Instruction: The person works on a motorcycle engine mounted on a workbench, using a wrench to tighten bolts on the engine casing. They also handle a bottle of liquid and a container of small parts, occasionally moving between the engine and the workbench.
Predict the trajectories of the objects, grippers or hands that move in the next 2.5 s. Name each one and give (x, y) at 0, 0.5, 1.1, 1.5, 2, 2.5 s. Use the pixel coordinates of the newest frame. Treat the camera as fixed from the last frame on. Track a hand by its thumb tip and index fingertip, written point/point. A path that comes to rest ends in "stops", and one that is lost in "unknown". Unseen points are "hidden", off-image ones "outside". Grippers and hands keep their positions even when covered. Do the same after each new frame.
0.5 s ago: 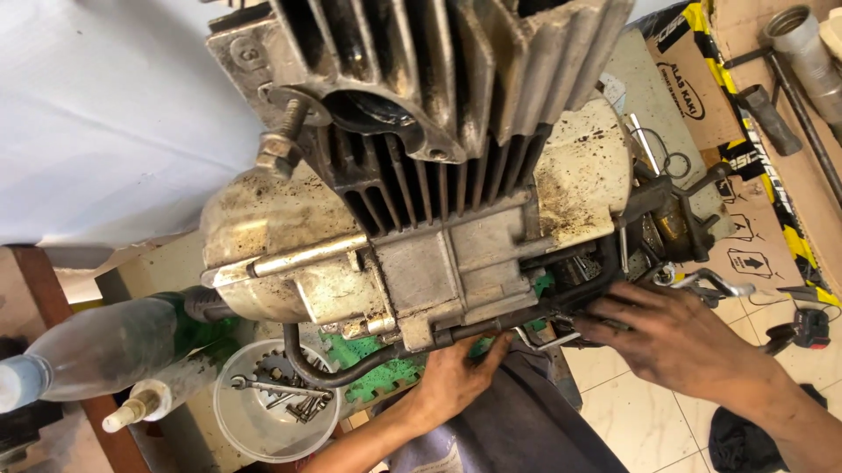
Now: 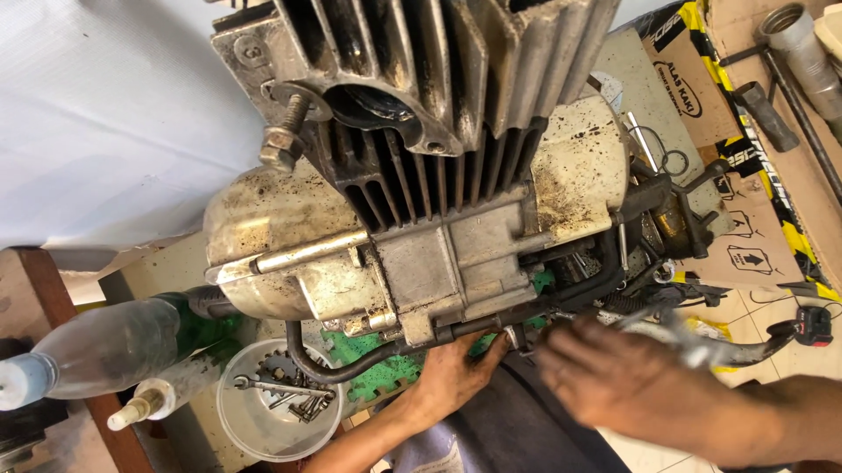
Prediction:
silver offset ring wrench: (624, 322) (636, 303) (621, 261) (600, 267) (634, 315) (637, 319)
right hand: (613, 365)/(559, 352) (633, 360)/(576, 318) (615, 325)/(555, 319) (600, 337)/(540, 331) (611, 342)/(574, 312) (632, 347)/(582, 319)

